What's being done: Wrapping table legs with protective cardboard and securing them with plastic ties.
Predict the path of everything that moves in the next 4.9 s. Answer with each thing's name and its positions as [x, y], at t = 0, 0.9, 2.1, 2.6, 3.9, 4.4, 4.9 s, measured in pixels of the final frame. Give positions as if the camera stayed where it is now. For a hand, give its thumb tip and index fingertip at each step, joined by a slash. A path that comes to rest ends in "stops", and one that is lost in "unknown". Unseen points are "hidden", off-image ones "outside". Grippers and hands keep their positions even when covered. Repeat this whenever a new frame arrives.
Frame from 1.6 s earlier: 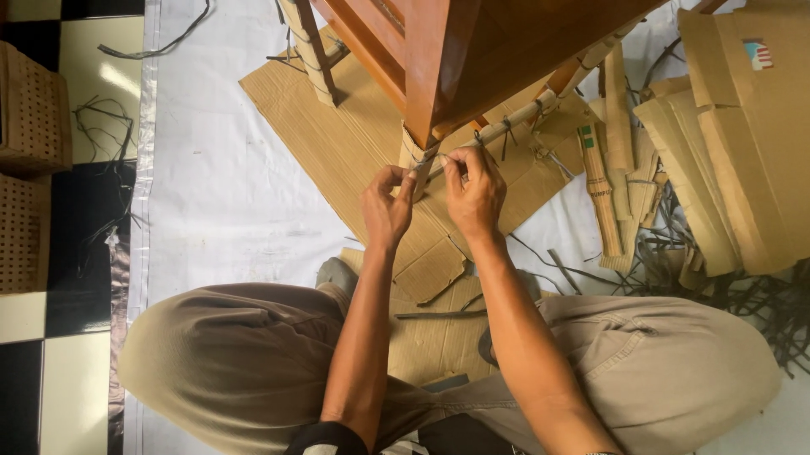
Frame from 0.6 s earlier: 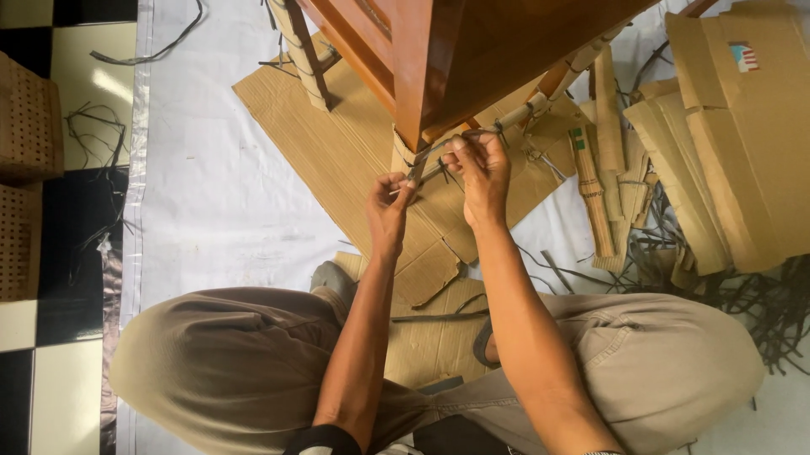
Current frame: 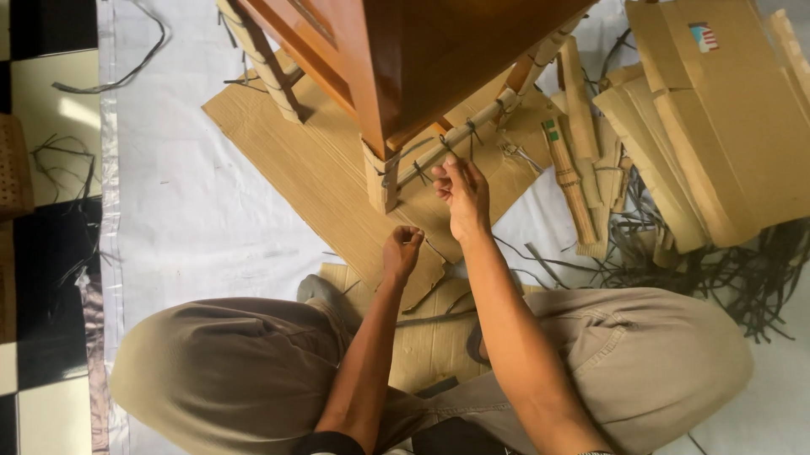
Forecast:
dark plastic tie: hidden hidden [536, 254] [538, 252] [505, 253] [509, 254] [478, 246]
left hand: [424, 234]/[417, 234] [453, 264]/[450, 262] [464, 274]/[460, 272] [468, 276]/[464, 274] [467, 267]/[464, 264] [466, 270]/[464, 268] [475, 237]/[476, 238]
right hand: [450, 157]/[447, 165] [505, 227]/[503, 231] [520, 272]/[521, 268] [536, 270]/[536, 265] [524, 269]/[525, 276] [519, 274]/[518, 280] [473, 253]/[474, 247]

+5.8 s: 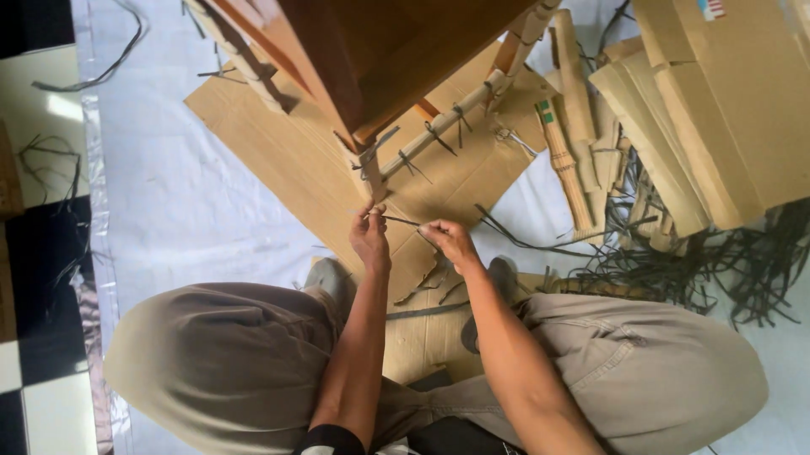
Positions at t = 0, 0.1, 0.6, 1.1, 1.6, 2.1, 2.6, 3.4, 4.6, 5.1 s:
dark plastic tie: [402, 221] [401, 215] [395, 154] [370, 154] [375, 173] [376, 189] [380, 193] [378, 189] [373, 181] [370, 191]
left hand: [375, 208]/[371, 200] [361, 208]/[358, 199] [348, 158]/[344, 147] [345, 138]/[355, 130] [354, 167]/[349, 171] [371, 176]/[371, 179] [380, 181]/[379, 184] [377, 192]/[375, 196] [372, 183]/[374, 186] [367, 194]/[367, 198]
right hand: [422, 226]/[423, 226] [432, 220]/[433, 221] [440, 157]/[437, 155] [389, 154]/[379, 155] [399, 164]/[393, 163] [384, 182]/[384, 183] [384, 189]/[380, 189] [384, 194]/[387, 187] [377, 186]/[370, 182] [379, 189]/[368, 185]

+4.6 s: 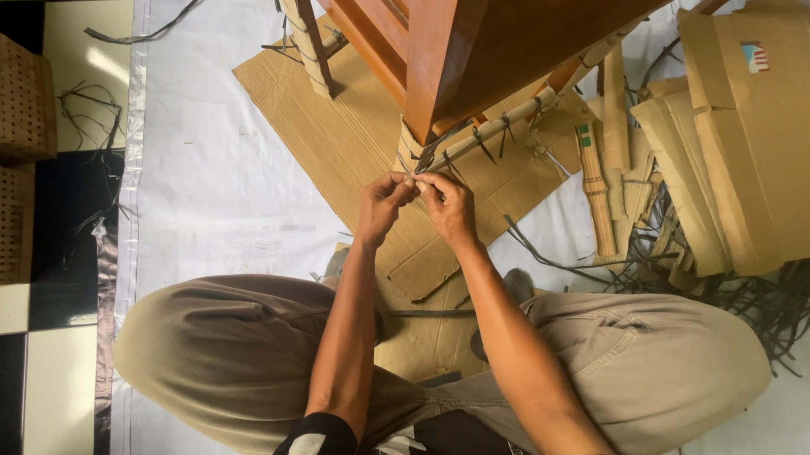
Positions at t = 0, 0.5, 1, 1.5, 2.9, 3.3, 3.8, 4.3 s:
left hand: [413, 180]/[414, 184] [407, 190]/[405, 194] [410, 174]/[410, 182] [408, 177]/[411, 181] [398, 168]/[391, 185] [397, 159]/[390, 176] [395, 172]/[396, 191] [407, 176]/[405, 196]
right hand: [419, 183]/[413, 179] [421, 187]/[411, 181] [418, 189]/[414, 185] [417, 187]/[419, 182] [429, 185]/[421, 177] [435, 187]/[421, 180] [429, 185]/[421, 174] [419, 186]/[414, 175]

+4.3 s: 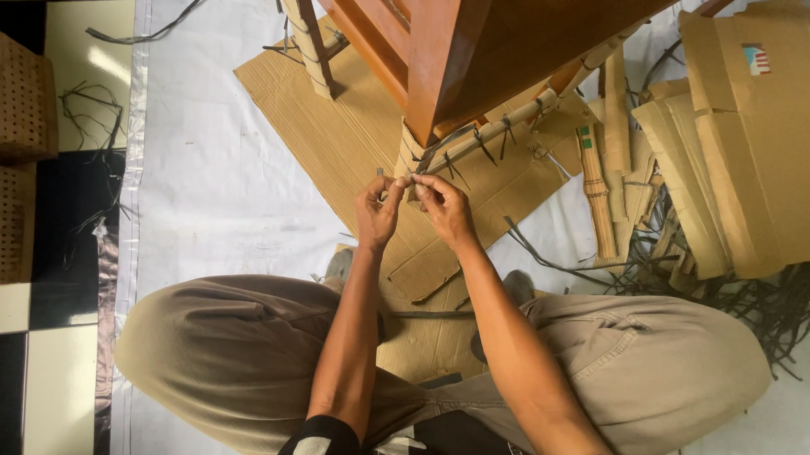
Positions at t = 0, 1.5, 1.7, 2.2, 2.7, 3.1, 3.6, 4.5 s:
left hand: [404, 179]/[403, 199] [407, 171]/[410, 181] [410, 169]/[414, 181] [408, 170]/[412, 180] [405, 174]/[407, 179] [405, 175]/[403, 178] [401, 165]/[401, 166] [412, 166]/[410, 167]
right hand: [416, 189]/[412, 178] [413, 186]/[412, 185] [415, 182]/[419, 181] [414, 180]/[411, 175] [411, 186]/[407, 178] [411, 189]/[411, 179] [415, 195]/[415, 194] [412, 195]/[414, 196]

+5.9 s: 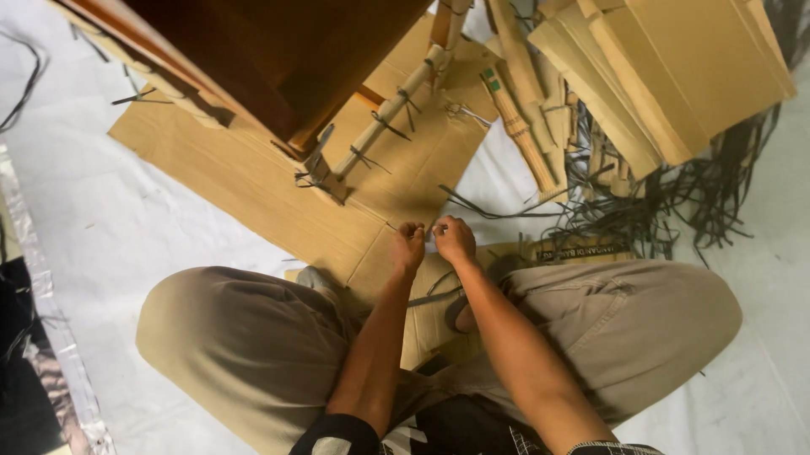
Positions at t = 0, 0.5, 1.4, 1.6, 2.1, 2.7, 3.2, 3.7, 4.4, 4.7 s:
dark plastic tie: hidden hidden hidden hidden hidden hidden [513, 249] [514, 257] [437, 216] [410, 218]
curved black plastic strip: hidden hidden hidden hidden hidden [611, 239] [476, 187] stops
left hand: [421, 228]/[421, 227] [444, 244]/[445, 243] [453, 237]/[453, 237] [464, 246]/[468, 242] [467, 252]/[467, 246] [467, 255]/[468, 249] [468, 257]/[469, 250] [469, 257]/[469, 250] [443, 212]/[450, 225] [403, 209]/[410, 212]
right hand: [436, 228]/[437, 226] [480, 239]/[486, 235] [468, 233]/[469, 216] [468, 230]/[470, 215] [545, 266]/[551, 278] [610, 226]/[628, 225] [539, 240]/[532, 246] [542, 257]/[555, 256] [452, 218]/[450, 207] [425, 224]/[426, 225]

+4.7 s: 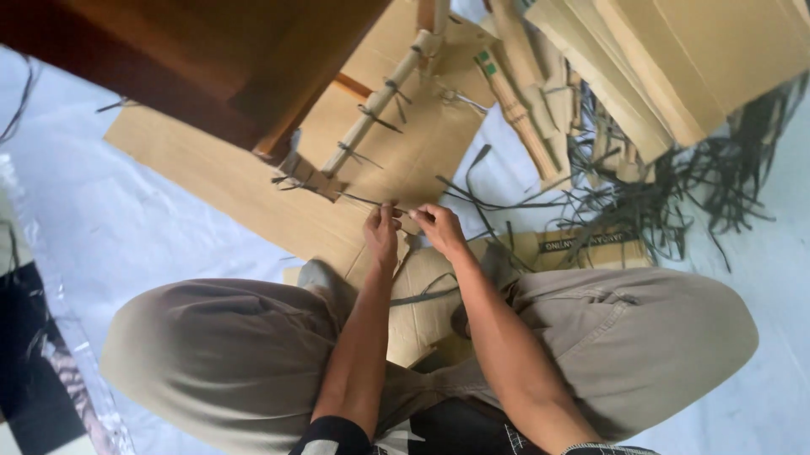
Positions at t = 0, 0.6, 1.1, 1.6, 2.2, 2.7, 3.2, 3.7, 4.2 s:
dark plastic tie: [397, 209] [320, 160] [306, 176] [321, 191] [330, 208] [329, 205] [328, 211] [324, 203] [318, 201]
left hand: [389, 200]/[397, 203] [275, 171]/[272, 159] [278, 165]/[290, 160] [300, 194]/[304, 196] [326, 194]/[325, 196] [327, 198]/[325, 200] [328, 205]/[327, 202] [327, 216]/[327, 211] [305, 193]/[317, 193]
right hand: [413, 215]/[414, 215] [350, 152]/[350, 147] [326, 164]/[312, 161] [335, 186]/[335, 182] [328, 215]/[327, 214] [340, 214]/[334, 209] [334, 214]/[328, 207] [328, 208]/[313, 203] [323, 207]/[319, 204]

